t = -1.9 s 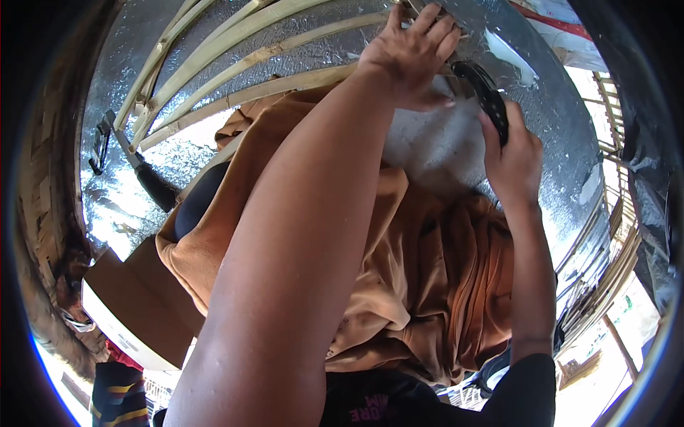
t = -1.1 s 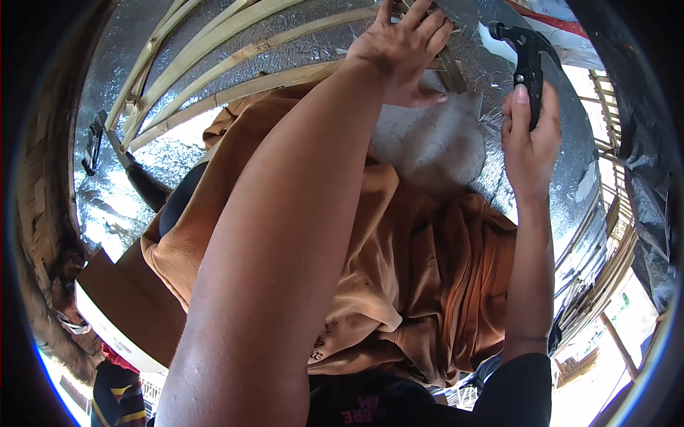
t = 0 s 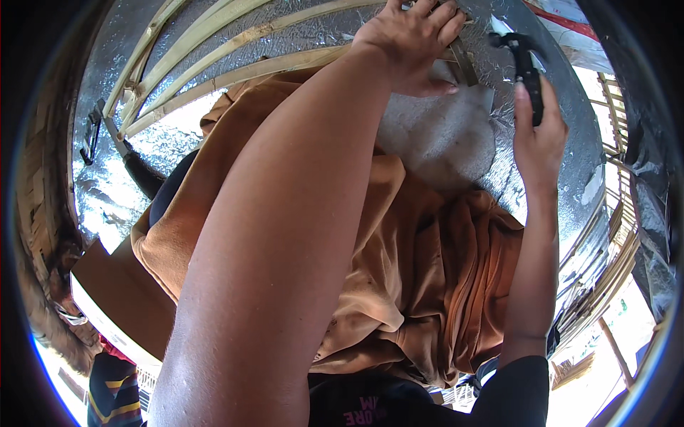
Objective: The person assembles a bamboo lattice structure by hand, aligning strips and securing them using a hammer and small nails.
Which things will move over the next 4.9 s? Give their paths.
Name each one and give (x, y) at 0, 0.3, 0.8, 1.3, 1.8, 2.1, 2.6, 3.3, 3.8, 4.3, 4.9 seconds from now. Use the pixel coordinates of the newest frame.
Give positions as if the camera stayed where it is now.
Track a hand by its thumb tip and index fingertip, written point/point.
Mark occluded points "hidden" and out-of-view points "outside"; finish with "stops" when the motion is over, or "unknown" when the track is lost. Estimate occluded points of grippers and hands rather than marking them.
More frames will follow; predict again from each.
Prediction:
small black claw hammer: (526, 69) (513, 74) (518, 72) (506, 91) (570, 133) (558, 122) (516, 113) (509, 114) (500, 117) (492, 112) (511, 115)
bamboo lattice frame: (267, 34) (270, 34) (269, 31) (271, 31) (273, 8) outside outside hidden hidden hidden hidden
left hand: (458, 86)/(463, 12) (458, 85)/(463, 14) (457, 86)/(460, 14) (449, 77)/(461, 13) (426, 39)/outside (438, 20)/outside outside unknown
right hand: (514, 87)/(520, 79) (506, 89)/(511, 83) (505, 92)/(519, 69) (503, 107)/(517, 78) (559, 144)/(562, 130) (547, 137)/(550, 121) (507, 133)/(519, 111) (501, 132)/(512, 107) (493, 135)/(508, 109) (482, 133)/(496, 109) (497, 135)/(514, 113)

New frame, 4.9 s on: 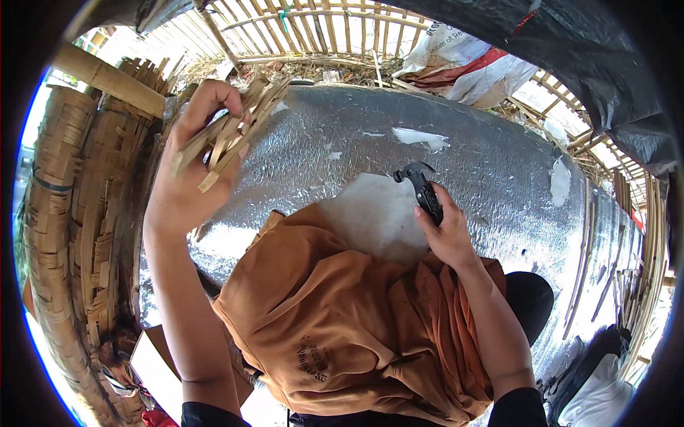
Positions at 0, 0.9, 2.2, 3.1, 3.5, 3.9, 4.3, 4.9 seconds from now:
small black claw hammer: (423, 190) (435, 180) (292, 203) (507, 198) (476, 161) (477, 160) (518, 133) (478, 155)
bamboo lattice frame: (224, 139) (219, 166) (336, 127) (341, 145) (334, 148) (335, 149) (331, 152) (331, 155)
left hand: (242, 141)/(236, 114) (109, 128)/(154, 66) (408, 94)/(438, 116) (442, 172)/(437, 142) (441, 162)/(434, 139) stops
right hand: (417, 209)/(428, 186) (412, 208)/(427, 186) (280, 218)/(296, 197) (500, 217)/(508, 213) (477, 179)/(484, 168) (477, 176)/(483, 168) (503, 154)/(514, 141) (484, 174)/(494, 163)

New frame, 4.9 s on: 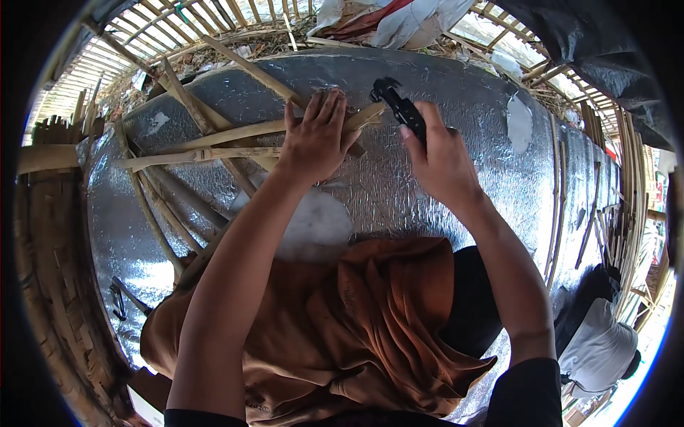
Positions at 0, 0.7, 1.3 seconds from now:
small black claw hammer: (401, 107) (483, 71) (514, 72)
right hand: (412, 130)/(425, 112) (428, 107)/(445, 89) (435, 98)/(457, 90)

